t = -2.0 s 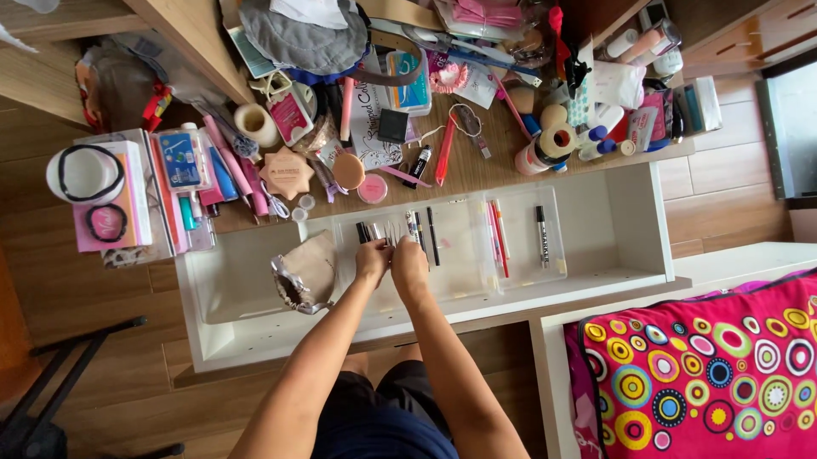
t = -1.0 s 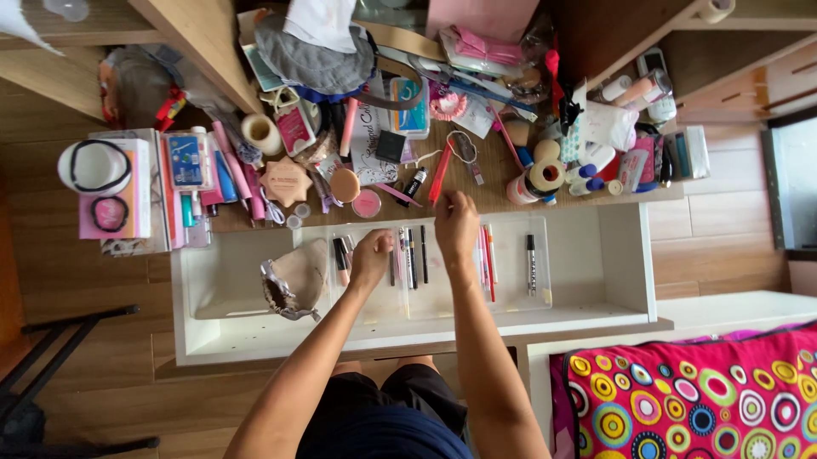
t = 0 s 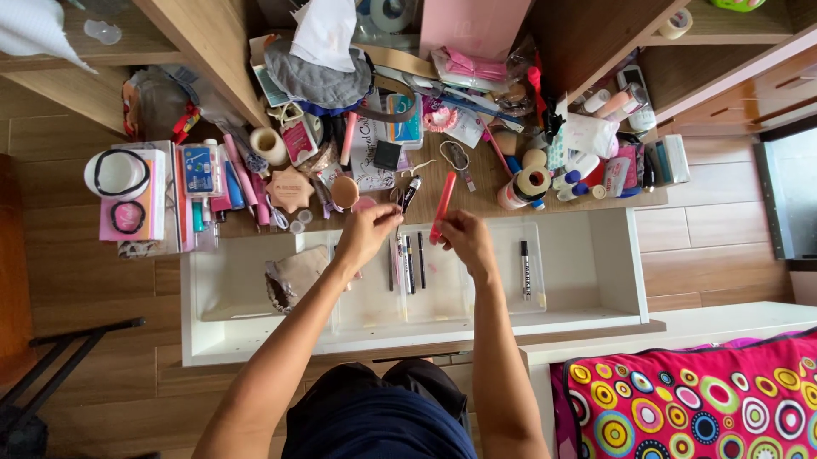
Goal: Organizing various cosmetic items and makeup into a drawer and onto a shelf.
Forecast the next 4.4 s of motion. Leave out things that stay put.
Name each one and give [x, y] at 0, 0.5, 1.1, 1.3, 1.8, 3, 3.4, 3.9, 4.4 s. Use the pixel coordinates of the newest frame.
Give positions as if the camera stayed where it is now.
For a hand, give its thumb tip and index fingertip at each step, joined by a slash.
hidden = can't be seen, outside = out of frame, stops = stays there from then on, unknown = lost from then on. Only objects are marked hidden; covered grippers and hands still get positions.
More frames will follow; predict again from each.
red cosmetic pen: [442, 208] [395, 268] [387, 256] [387, 256] [374, 278] stops
thin pink cosmetic pencil: [394, 213] [376, 277] [379, 265] [381, 268] [384, 277] stops
small black tube with white cap: [408, 194] [408, 194] [408, 194] [408, 194] [408, 194] [375, 264] [369, 264] [362, 253] [338, 263]
left hand: [399, 219]/[397, 208] [380, 269]/[378, 272] [378, 262]/[382, 255] [374, 269]/[378, 270] [367, 271]/[369, 267] [368, 265]/[379, 267] [367, 284]/[368, 284] [359, 289]/[364, 279] [356, 267]/[364, 246]
right hand: [439, 222]/[437, 224] [394, 282]/[399, 281] [387, 275]/[390, 279] [383, 274]/[387, 280] [406, 210]/[406, 211] [379, 256]/[380, 252] [371, 256]/[375, 251] [368, 245]/[368, 238] [360, 236]/[359, 232]

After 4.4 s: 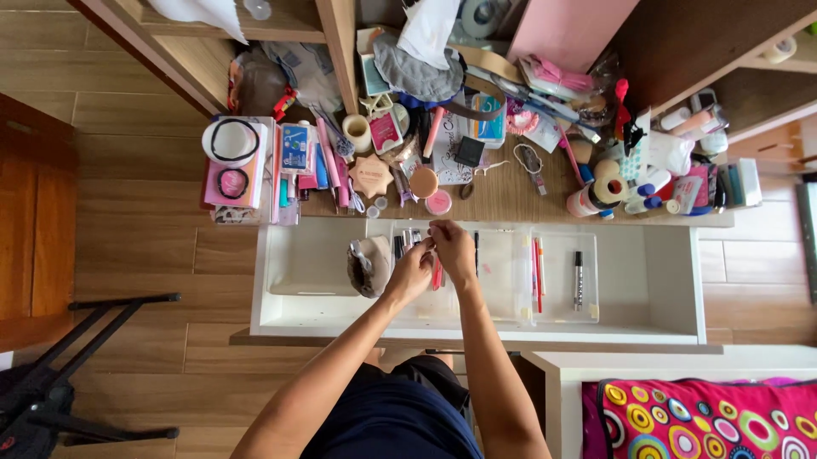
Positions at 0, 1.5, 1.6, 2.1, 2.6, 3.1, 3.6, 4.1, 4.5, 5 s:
clear box with blue label: [296, 147] [333, 145] [391, 150] [514, 197] [499, 198] stops
slim light pink tube: [328, 152] [328, 152] [328, 152] [328, 152] [328, 152] [328, 152] [328, 152] [311, 145] [332, 130] [417, 131]
left hand: [427, 256]/[436, 237] [301, 206]/[303, 185] [330, 200]/[333, 184] [464, 202]/[468, 189] [472, 211]/[471, 198] [396, 211]/[394, 195] [293, 215]/[293, 197] [296, 203]/[292, 176] [296, 187]/[297, 168] [350, 189]/[355, 181]
right hand: [433, 227]/[431, 224] [329, 165]/[342, 157] [386, 172]/[410, 159] [521, 203]/[530, 203] [532, 193]/[534, 192] [454, 173]/[453, 166] [321, 175]/[327, 168] [303, 167]/[322, 162] [325, 156]/[336, 158] [404, 149]/[397, 153]

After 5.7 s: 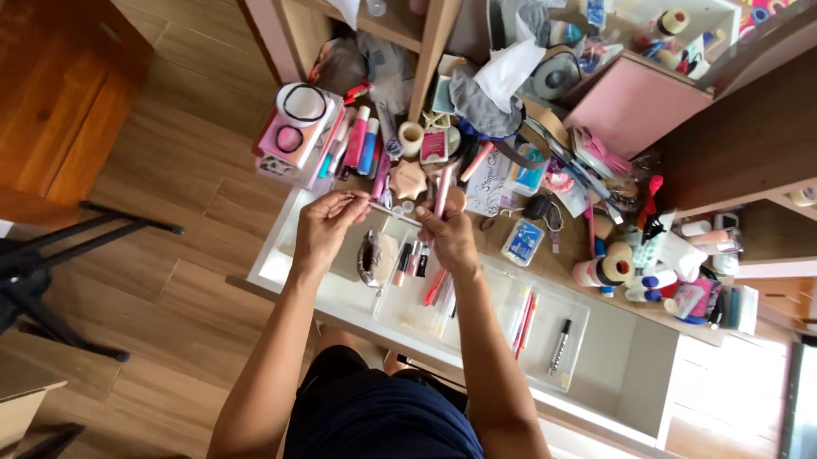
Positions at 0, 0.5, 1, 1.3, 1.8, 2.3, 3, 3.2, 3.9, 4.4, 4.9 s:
slim light pink tube: [442, 193] [391, 212] [414, 225] [429, 228] [466, 260] [490, 300] [476, 300] stops
thin pink makeup brush: [393, 213] [355, 232] hidden hidden hidden hidden hidden hidden hidden hidden hidden
blue tube with white cap: [368, 148] [368, 148] [368, 148] [368, 148] [368, 148] [368, 148] [368, 148] [368, 148] [368, 148] [364, 136] [382, 162]
left hand: [361, 204]/[365, 198] [333, 216]/[340, 211] [370, 249]/[376, 240] [382, 246]/[389, 239] [473, 256]/[469, 253] [475, 263]/[476, 263] [477, 246]/[480, 243] [460, 217]/[464, 212] [333, 176]/[339, 167] [338, 178]/[343, 162] [347, 150]/[363, 158]
right hand: [421, 210]/[423, 211] [366, 244]/[388, 242] [384, 243]/[397, 249] [422, 241]/[412, 242] [468, 281]/[467, 275] [490, 307]/[492, 306] [477, 281]/[480, 283] [466, 246]/[464, 247] [349, 140]/[374, 124] [346, 146]/[377, 143] [361, 153]/[369, 146]

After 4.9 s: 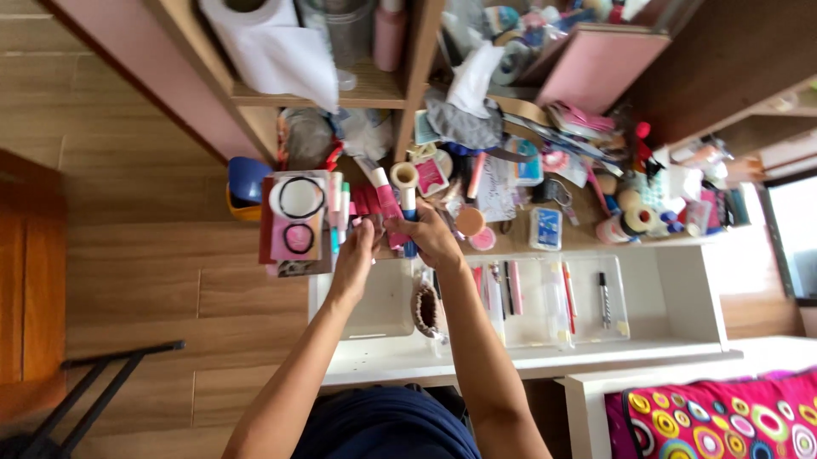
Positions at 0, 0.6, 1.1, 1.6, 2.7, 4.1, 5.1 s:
pink squeeze tube with white cap: [389, 208] [484, 231] [520, 247] [548, 275] [544, 281] [536, 280] [535, 295]
blue tube with white cap: [408, 219] [521, 253] [575, 269] [580, 278] hidden [521, 292] [521, 292]
left hand: [369, 223]/[380, 220] [489, 237]/[495, 225] [543, 250]/[542, 254] [565, 272]/[563, 267] [549, 279]/[544, 271] [535, 267]/[529, 256] [402, 258]/[400, 241]
right hand: [388, 222]/[389, 210] [546, 234]/[524, 229] [602, 262]/[586, 250] [602, 271]/[590, 262] [566, 269]/[552, 271] [545, 279]/[543, 280] [441, 241]/[439, 237]

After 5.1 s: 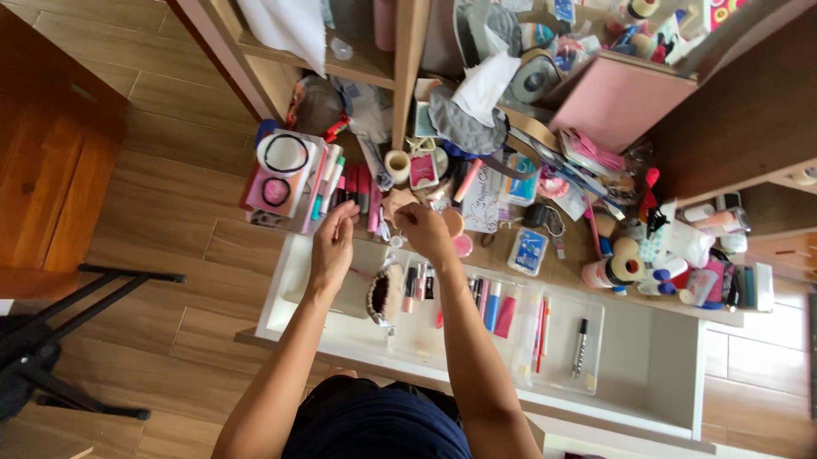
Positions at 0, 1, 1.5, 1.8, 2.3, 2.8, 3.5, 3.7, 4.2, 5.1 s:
red lip tube with black cap: [351, 182] [354, 170] [355, 162] [370, 191] [436, 223] [505, 251] [556, 265] [550, 256] [528, 275] [545, 293]
pink lip tube with gray cap: [364, 187] [367, 180] [369, 176] [381, 218] [465, 263] [535, 285] [541, 309] [540, 303] [502, 306] hidden
left hand: [349, 219]/[354, 204] [321, 220]/[331, 205] [329, 207]/[340, 202] [368, 196]/[379, 206] [433, 224]/[445, 227] [512, 275]/[510, 258] [558, 290]/[557, 266] [553, 272]/[540, 269] [521, 289]/[515, 278] [537, 285]/[533, 275]
right hand: [397, 217]/[398, 214] [337, 195]/[366, 177] [348, 181]/[362, 182] [363, 209]/[366, 202] [470, 250]/[466, 257] [567, 290]/[561, 280] [581, 331]/[565, 326] [571, 329]/[554, 325] [512, 316]/[506, 313] [560, 304]/[541, 299]

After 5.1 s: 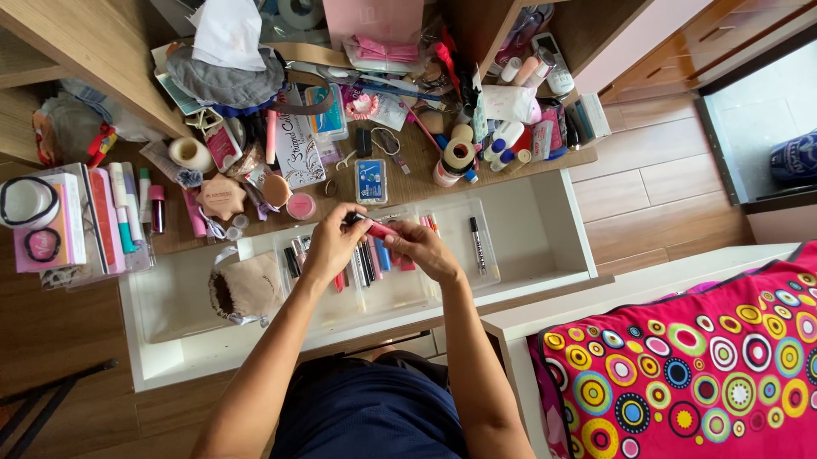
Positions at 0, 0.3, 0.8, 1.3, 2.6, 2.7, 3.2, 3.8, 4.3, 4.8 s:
red lip tube with black cap: [373, 228] [391, 237] [397, 238] hidden [266, 259] stops
bunch of white and green cosmetic sticks: [133, 193] [133, 193] [133, 193] [133, 193] [133, 193] [133, 193] [135, 186] [145, 188] [164, 181] [146, 191]
left hand: [369, 223]/[366, 214] [377, 213]/[379, 203] [360, 218]/[362, 211] [312, 218]/[317, 212] [77, 262]/[85, 248] [79, 261]/[87, 245] [77, 255]/[89, 240] [73, 254]/[85, 239] [98, 251]/[110, 238] [134, 209]/[161, 209]
right hand: [392, 231]/[381, 234] [398, 251]/[395, 251] [395, 254]/[397, 256] [351, 230]/[355, 234] [96, 197]/[128, 176] [98, 198]/[128, 174] [132, 194]/[147, 174] [149, 192]/[163, 182] [168, 195]/[182, 184] [143, 212]/[153, 198]

